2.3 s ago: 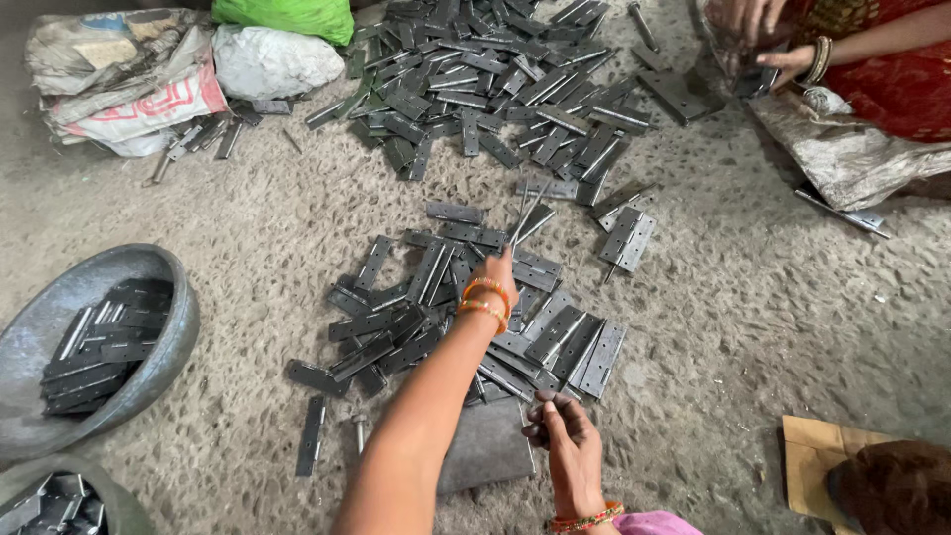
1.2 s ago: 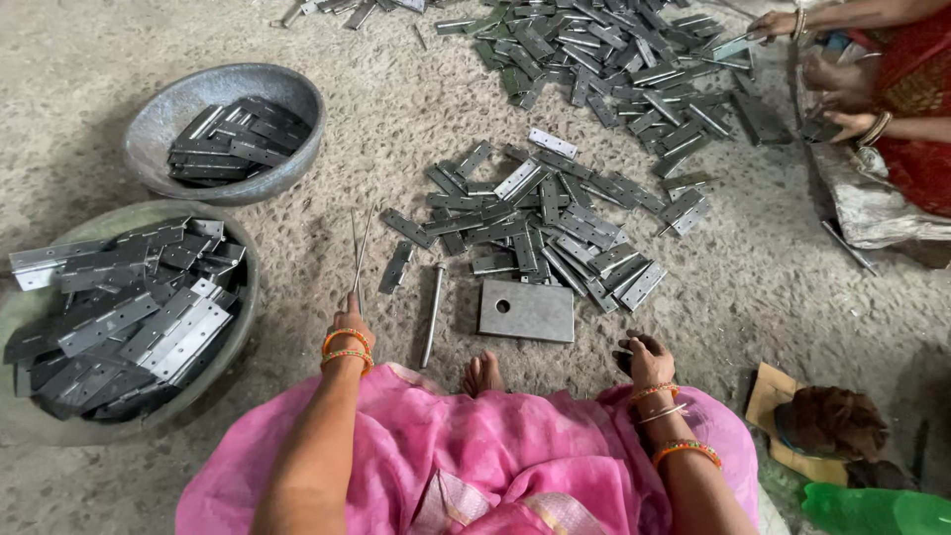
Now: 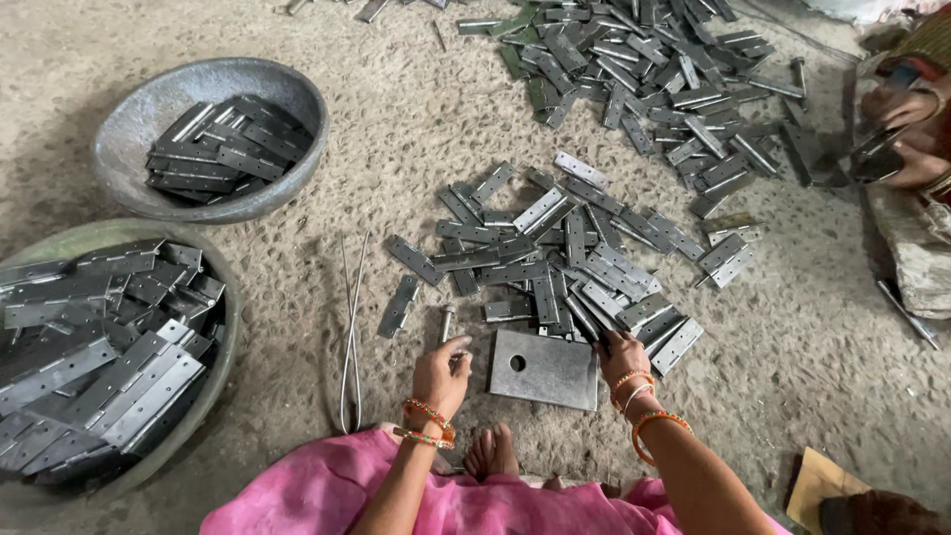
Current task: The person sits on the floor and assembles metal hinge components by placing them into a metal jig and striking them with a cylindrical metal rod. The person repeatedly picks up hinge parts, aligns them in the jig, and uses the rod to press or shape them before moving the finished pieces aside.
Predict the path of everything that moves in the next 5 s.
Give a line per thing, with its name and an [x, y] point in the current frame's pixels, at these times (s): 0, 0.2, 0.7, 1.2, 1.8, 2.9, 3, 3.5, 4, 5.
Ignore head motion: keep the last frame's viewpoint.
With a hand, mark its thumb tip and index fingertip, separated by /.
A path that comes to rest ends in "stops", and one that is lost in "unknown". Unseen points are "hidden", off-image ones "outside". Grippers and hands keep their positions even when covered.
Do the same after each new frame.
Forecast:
cylindrical metal rod: [444, 336] [445, 338] [436, 364] stops
stack of metal hinges: [591, 324] [599, 328] [552, 401] [491, 325] [550, 396] [545, 391] [545, 386] [551, 375] stops
metal hinge: [508, 309] [508, 309] [508, 309] [508, 309] [508, 309] [500, 312] [497, 314] [505, 295] [521, 370] [549, 364]
left hand: [468, 357]/[467, 341] [475, 360]/[476, 344] [526, 388]/[548, 356] [497, 350]/[479, 339] [535, 419]/[522, 405] [556, 301]/[517, 295] [548, 306]/[512, 303] [496, 317]/[489, 312] [500, 390]/[489, 379] [537, 371]/[528, 363]
right hand: [589, 334]/[600, 328] [612, 335]/[614, 330] [573, 374]/[560, 381] [601, 384]/[572, 388] [543, 400]/[534, 401] [553, 383]/[562, 368] [557, 384]/[570, 367] [582, 382]/[586, 366] [538, 390]/[531, 381] [571, 381]/[572, 364]

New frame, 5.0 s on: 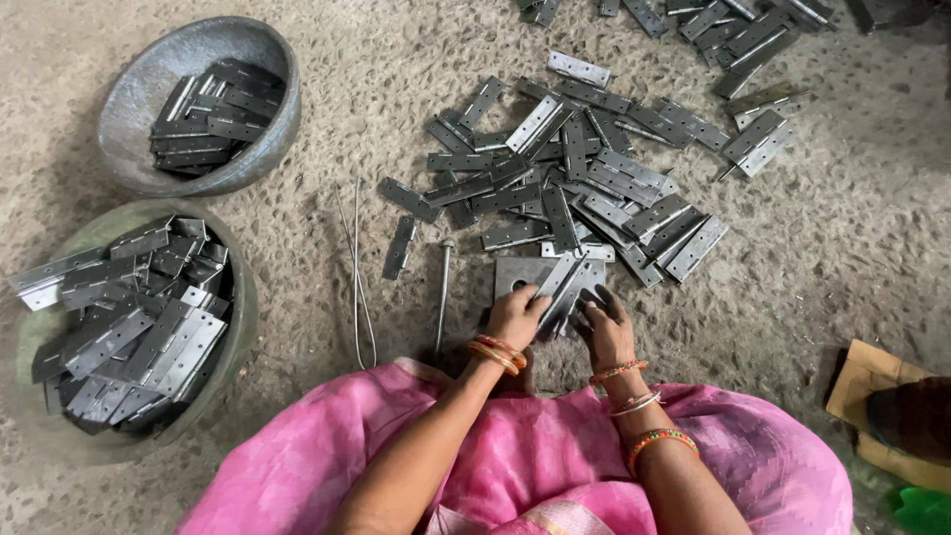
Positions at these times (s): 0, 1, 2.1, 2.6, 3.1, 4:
stack of metal hinges: [568, 293] [569, 303] [569, 293] [571, 292] [573, 312] [565, 300]
metal hinge: [514, 233] [519, 234] [559, 292] [560, 289] hidden hidden
left hand: [551, 295]/[543, 288] [516, 252]/[508, 236] [561, 337]/[556, 327] [567, 337]/[568, 329] [553, 308]/[550, 303] [563, 229]/[542, 224]
right hand: [590, 301]/[591, 284] [590, 312]/[597, 294] [586, 297]/[580, 293] [599, 297]/[582, 306] [604, 296]/[593, 298] [580, 307]/[590, 298]

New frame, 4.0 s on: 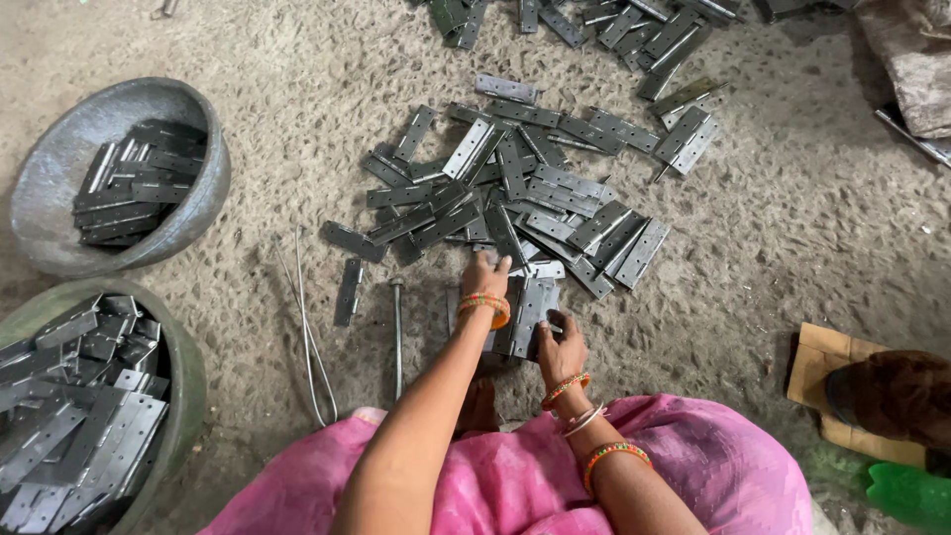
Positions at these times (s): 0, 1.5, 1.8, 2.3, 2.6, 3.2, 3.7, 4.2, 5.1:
stack of metal hinges: [529, 317] [528, 311] [528, 315] [531, 313] [530, 321] [529, 316] [528, 309] [530, 298] [539, 298]
metal hinge: [504, 235] [528, 306] [529, 316] hidden hidden hidden hidden hidden hidden
metal hinge: hidden [450, 223] [450, 223] [450, 223] [452, 222] [432, 257] [460, 295] [548, 312] hidden
left hand: [515, 247]/[494, 245] [528, 333]/[511, 330] [512, 316]/[516, 319] [470, 284]/[459, 262] [448, 230]/[445, 211] [441, 258]/[444, 253] [459, 322]/[449, 306] [560, 336]/[529, 321] [540, 311]/[514, 293]
right hand: [544, 321]/[554, 311] [543, 310]/[539, 309] [545, 305]/[538, 302] [559, 313]/[563, 297] [556, 326]/[562, 308] [553, 321]/[560, 303] [551, 313]/[554, 296] [558, 284]/[553, 291] [555, 284]/[579, 281]

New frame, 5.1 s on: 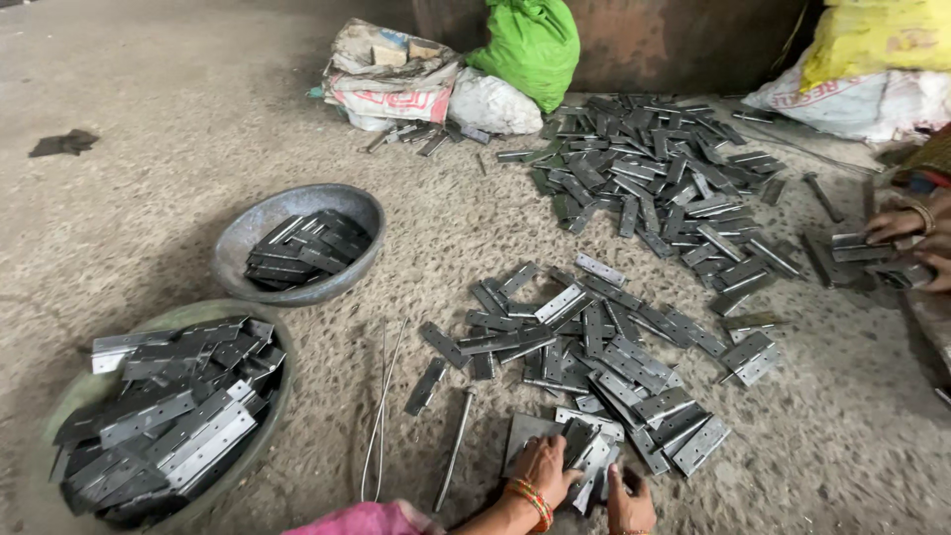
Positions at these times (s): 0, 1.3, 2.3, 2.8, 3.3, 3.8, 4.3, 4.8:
cylindrical metal rod: [455, 449] [455, 449] [455, 449] [464, 428] [464, 437] [471, 413] [567, 440] [516, 393]
stack of metal hinges: [585, 458] [613, 509] [575, 454] [588, 449] [590, 452] [569, 450] stops
left hand: [584, 471]/[562, 444] [605, 534]/[587, 510] [571, 468]/[564, 428] [493, 451]/[507, 427] [453, 466]/[453, 457] [468, 419]/[466, 436] [539, 465]/[535, 451] [503, 446]/[505, 431]
right hand: [605, 448]/[627, 456] [603, 486]/[603, 514] [544, 472]/[573, 420] [559, 453]/[575, 439] [558, 454]/[575, 436] [540, 455]/[556, 435] stops

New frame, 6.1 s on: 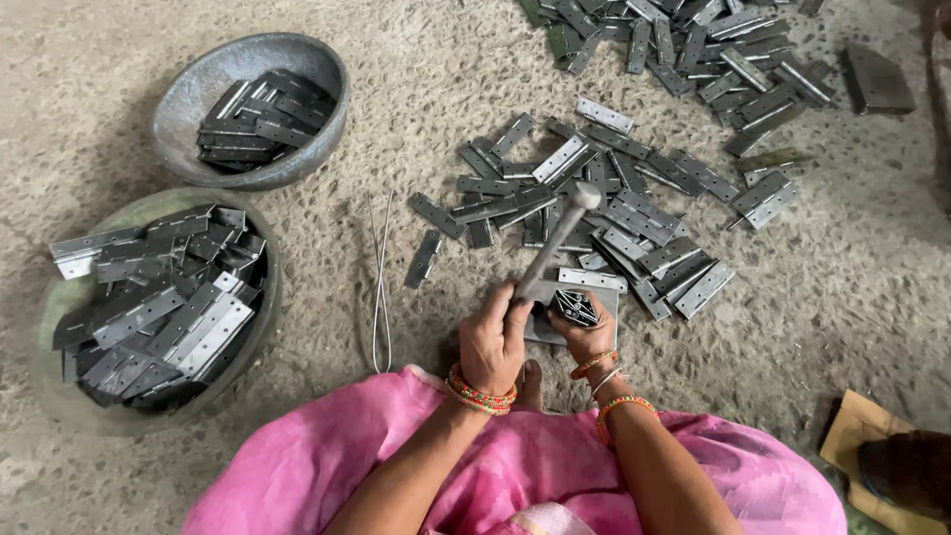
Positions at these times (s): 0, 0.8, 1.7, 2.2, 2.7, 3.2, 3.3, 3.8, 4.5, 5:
cylindrical metal rod: [545, 256] [574, 283] [568, 325] [555, 307] [473, 302] stops
stack of metal hinges: [574, 309] [577, 309] [576, 309] [586, 308] [622, 329] [583, 313] [569, 311] [363, 158] hidden hidden
metal hinge: hidden hidden hidden hidden hidden hidden hidden [484, 209] [483, 219] [474, 248]
left hand: [523, 306]/[519, 292] [545, 326]/[541, 302] [547, 345]/[540, 337] [543, 330]/[535, 325] [484, 314]/[478, 314] [582, 361]/[583, 335] [583, 357]/[585, 341] [400, 184]/[391, 182] [473, 228]/[469, 204] [464, 245]/[454, 232]
right hand: [549, 315]/[560, 301] [550, 316]/[561, 301] [548, 313]/[562, 298] [557, 314]/[572, 297] [621, 291]/[618, 288] [570, 306]/[573, 295] [548, 321]/[553, 299] [642, 336]/[646, 322] [636, 325]/[639, 315] [616, 320]/[615, 309]

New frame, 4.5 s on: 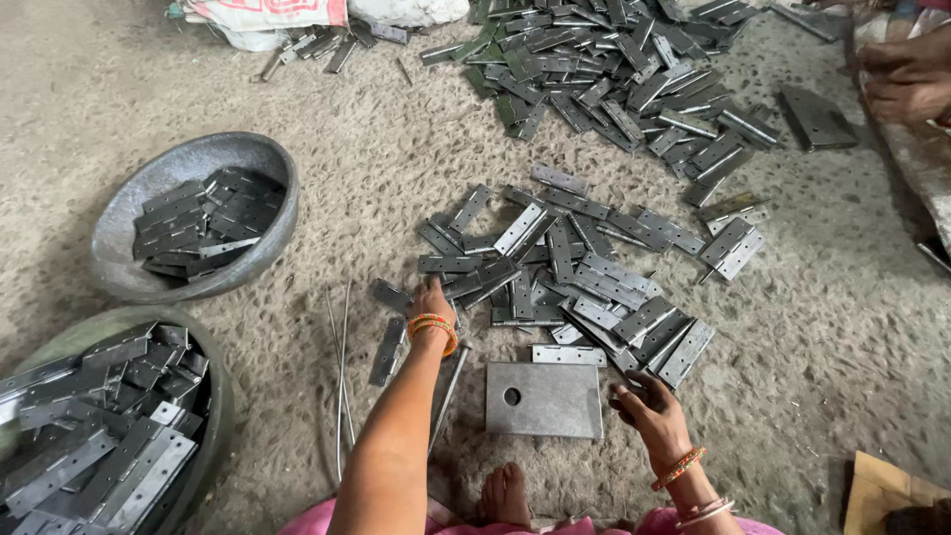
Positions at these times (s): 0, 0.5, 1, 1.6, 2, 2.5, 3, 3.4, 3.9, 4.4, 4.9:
metal hinge: [453, 290] [447, 322] [440, 309] [543, 383] [580, 417] [582, 451] outside hidden hidden hidden hidden
left hand: [443, 301]/[436, 277] [435, 321]/[423, 308] [451, 330]/[427, 318] [528, 406]/[527, 394] [529, 445]/[526, 431] [449, 409]/[449, 409] [438, 405]/[446, 407] [449, 419]/[449, 418] [478, 423]/[477, 424] [523, 319]/[506, 310] [513, 308]/[492, 281]
right hand: [624, 390]/[626, 376] [602, 388]/[600, 373] [599, 387]/[597, 371] [559, 409]/[544, 400] [595, 422]/[586, 413] [615, 468]/[600, 453] outside outside [685, 376]/[684, 360] [605, 375]/[604, 363] [597, 371]/[599, 362]

